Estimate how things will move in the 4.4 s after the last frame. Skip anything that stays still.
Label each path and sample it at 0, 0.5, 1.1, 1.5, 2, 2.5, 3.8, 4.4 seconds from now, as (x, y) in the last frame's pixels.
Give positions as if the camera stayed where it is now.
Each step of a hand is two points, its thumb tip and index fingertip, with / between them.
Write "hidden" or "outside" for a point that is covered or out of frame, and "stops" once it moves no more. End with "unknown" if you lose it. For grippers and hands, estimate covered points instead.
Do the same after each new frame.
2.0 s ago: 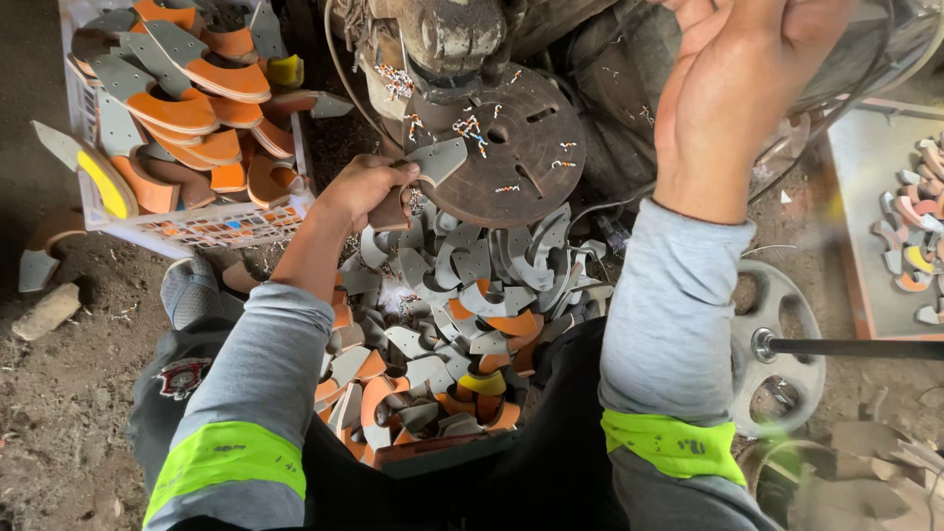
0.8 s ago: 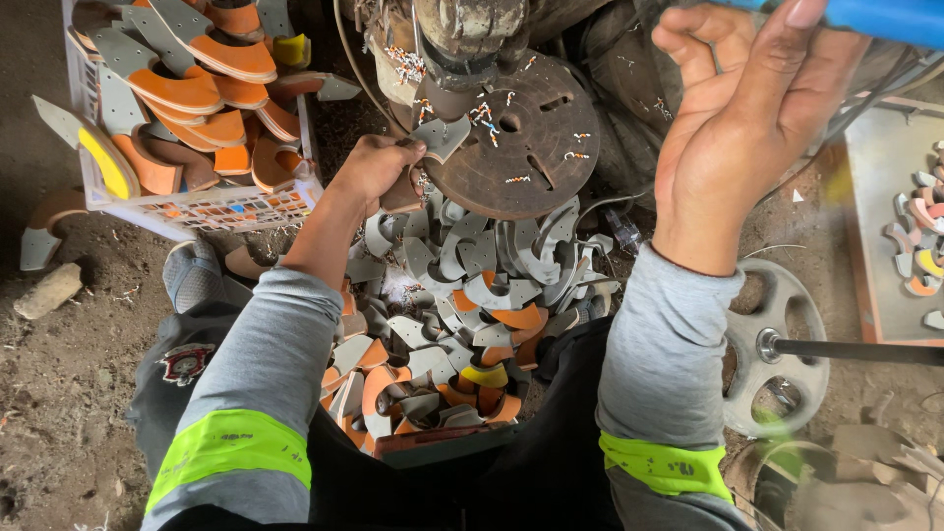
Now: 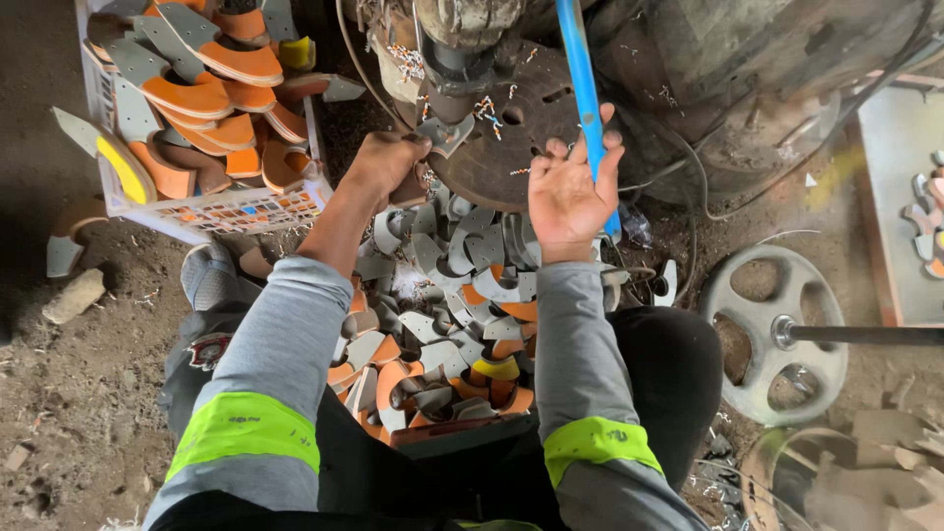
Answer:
blue drill press lever handle: (587, 103) (661, 75) (795, 24) hidden hidden hidden (875, 13) (858, 8)
grey and brown knife-shaped cutout: (428, 148) (433, 168) (253, 149) (219, 72) stops
grey and orange knife-shaped cutout: hidden hidden hidden hidden hidden (450, 222) (414, 176) (415, 176)
left hand: (428, 147)/(427, 159) (431, 166)/(430, 178) (248, 160)/(250, 153) (274, 175)/(281, 173) (435, 370)/(426, 357) (460, 225)/(452, 232) (416, 167)/(416, 182) (416, 168)/(417, 181)

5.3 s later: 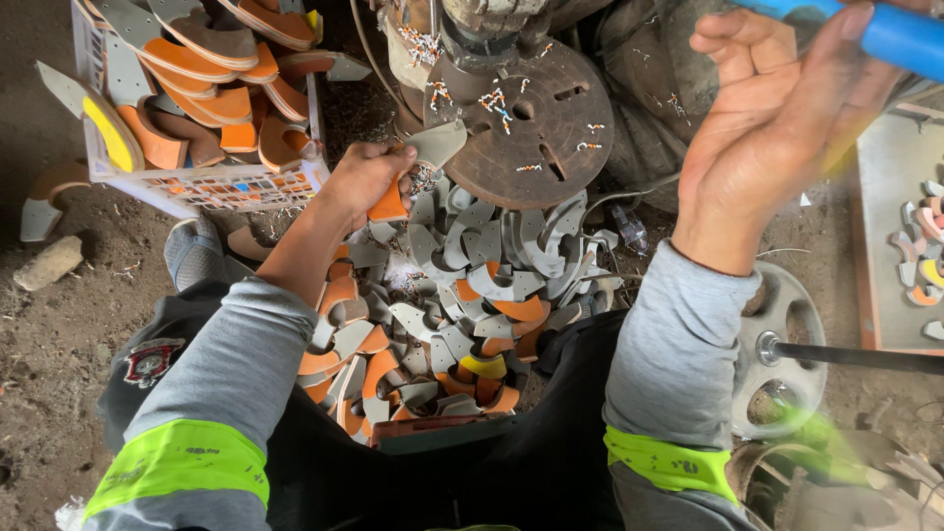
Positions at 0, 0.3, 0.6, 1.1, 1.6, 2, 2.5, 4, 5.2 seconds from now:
blue drill press lever handle: (870, 27) (862, 28) (855, 30) (813, 115) (625, 116) (618, 107) hidden (897, 20) (832, 45)
grey and orange knife-shaped cutout: (411, 159) (412, 159) (411, 160) (413, 160) (412, 158) (415, 158) (422, 156) (432, 150) (436, 150)
left hand: (413, 151)/(412, 169) (414, 151)/(413, 170) (416, 151)/(415, 168) (417, 153)/(415, 169) (416, 151)/(416, 167) (419, 150)/(420, 169) (423, 151)/(423, 166) (435, 143)/(435, 159) (438, 142)/(439, 159)
right hand: (851, 47)/outside (848, 47)/outside (849, 48)/outside (809, 88)/(793, 74) (672, 157)/(647, 154) (662, 162)/(639, 150) outside (871, 43)/outside (813, 85)/(799, 62)

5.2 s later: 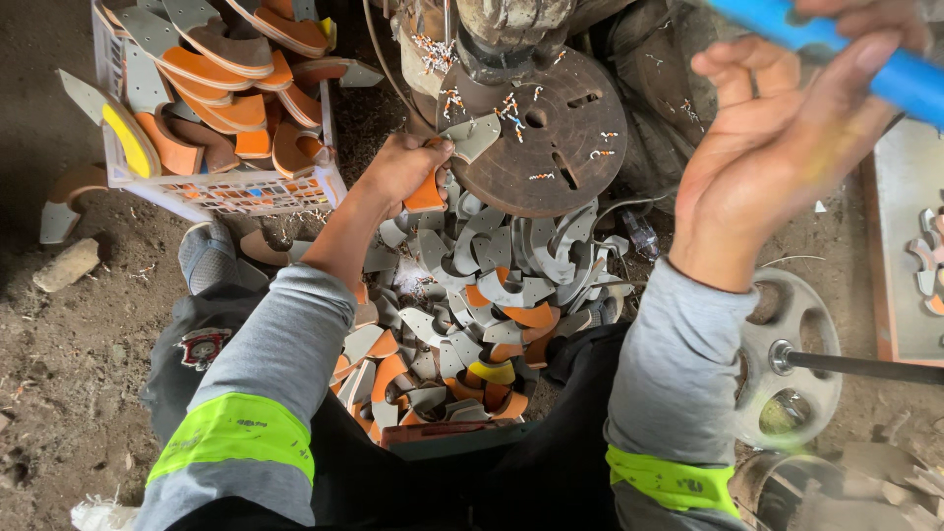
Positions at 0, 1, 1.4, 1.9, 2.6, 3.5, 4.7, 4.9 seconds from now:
blue drill press lever handle: (848, 52) (887, 57) (873, 56) (869, 60) hidden outside outside outside
grey and orange knife-shaped cutout: (447, 153) (425, 247) (416, 245) (229, 69) hidden hidden hidden hidden
grey and orange knife-shaped cutout: hidden hidden hidden hidden hidden (477, 293) (423, 171) (418, 166)
left hand: (449, 146)/(450, 162) (428, 243)/(424, 250) (401, 244)/(410, 236) (223, 100)/(226, 83) (394, 332)/(392, 297) (477, 256)/(489, 260) (430, 162)/(429, 167) (425, 158)/(424, 156)
right hand: (829, 91)/(815, 68) (829, 34)/outside (823, 52)/(846, 9) (814, 52)/(824, 20) (796, 71)/(796, 82) (794, 61)/(774, 63) (851, 6)/outside (861, 2)/outside

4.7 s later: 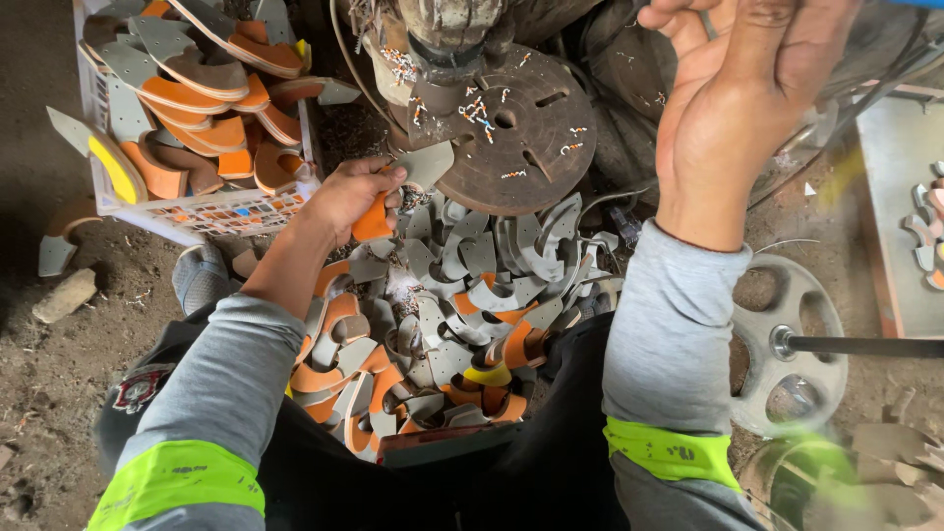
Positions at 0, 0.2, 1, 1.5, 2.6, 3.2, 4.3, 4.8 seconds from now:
blue drill press lever handle: (883, 10) outside outside outside (619, 116) hidden (788, 61) (621, 123)
grey and orange knife-shaped cutout: (400, 180) (395, 176) (397, 175) (397, 175) (400, 174) (404, 171) (417, 163) (418, 163)
left hand: (405, 171)/(406, 176) (400, 168)/(401, 166) (401, 169)/(402, 158) (401, 168)/(403, 158) (406, 168)/(403, 158) (404, 164)/(405, 166) (420, 159)/(416, 175) (418, 158)/(419, 173)
right hand: outside outside (784, 5)/outside (785, 4)/outside (665, 139)/(638, 142) outside (774, 43)/(764, 31) (667, 152)/(637, 161)

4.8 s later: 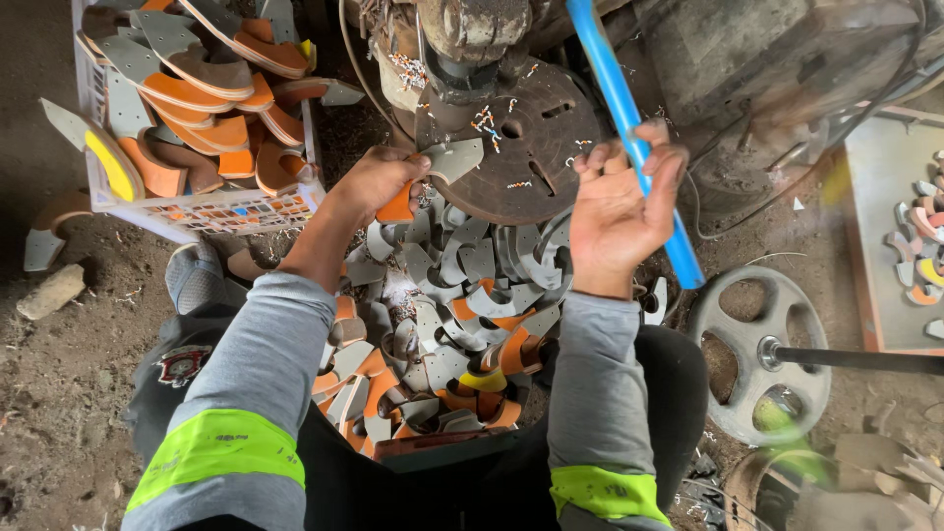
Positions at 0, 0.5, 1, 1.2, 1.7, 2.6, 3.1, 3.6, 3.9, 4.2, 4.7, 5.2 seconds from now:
blue drill press lever handle: (634, 136) (657, 137) (716, 101) (743, 84) (824, 35) (679, 130) (634, 148) outside (764, 83) (760, 102) (782, 100) (798, 79)
grey and orange knife-shaped cutout: (428, 168) (429, 167) (425, 154) (426, 156) (424, 156) (425, 149) (425, 151) (395, 225) (215, 95) (210, 71) stops
left hand: (428, 163)/(428, 178) (430, 161)/(439, 163) (422, 149)/(426, 164) (422, 150)/(427, 162) (421, 149)/(427, 159) (423, 145)/(427, 158) (423, 148)/(427, 158) (391, 224)/(391, 227) (213, 102)/(215, 98) (221, 120)/(221, 127) (392, 329)/(386, 312) (423, 317)/(415, 284)
right hand: (678, 164)/(649, 172) (703, 142)/(672, 143) outside outside (777, 36)/(781, 11) (692, 130)/(673, 123) (658, 154)/(645, 136) outside (758, 69)/(735, 42) (743, 93)/(723, 64) (767, 97)/(746, 64) (788, 75)/(765, 48)

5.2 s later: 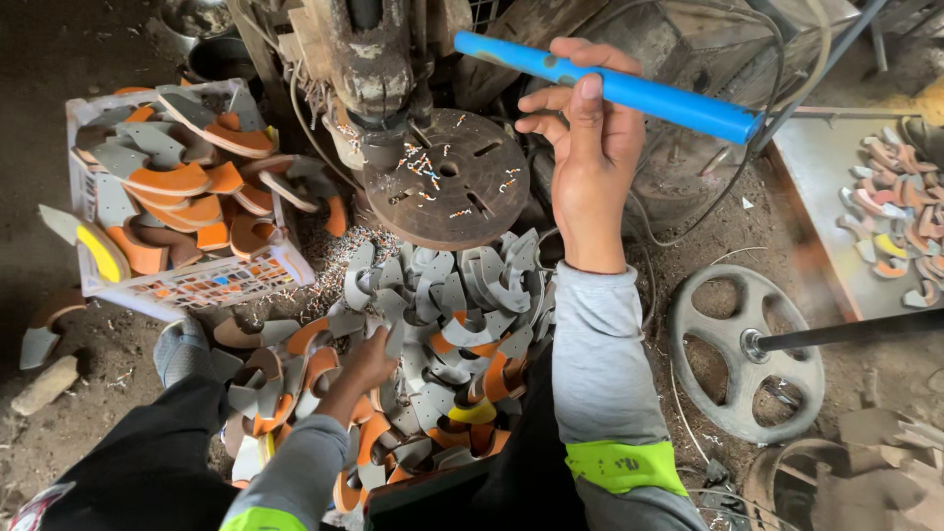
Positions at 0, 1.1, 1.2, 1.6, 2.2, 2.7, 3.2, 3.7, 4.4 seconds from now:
blue drill press lever handle: (608, 86) (612, 50) (623, 31) (628, 40) (616, 47) (615, 70) (564, 144) (499, 161) (619, 20)
all-grey knife-shaped cutout: (391, 332) (367, 232) (366, 231) (357, 229) (360, 228) (362, 227) (362, 226) (360, 228) (374, 218)
left hand: (400, 360)/(389, 329) (366, 226)/(366, 239) (366, 224)/(363, 238) (359, 221)/(352, 239) (360, 220)/(357, 237) (362, 220)/(356, 239) (361, 221)/(358, 239) (363, 219)/(361, 237) (371, 217)/(376, 224)
right hand: (595, 84)/(580, 68) (589, 47)/(575, 34) (593, 32)/(578, 23) (598, 37)/(586, 29) (600, 48)/(589, 36) (597, 64)/(585, 54) (572, 138)/(563, 134) (531, 192)/(521, 182) (582, 23)/(575, 11)

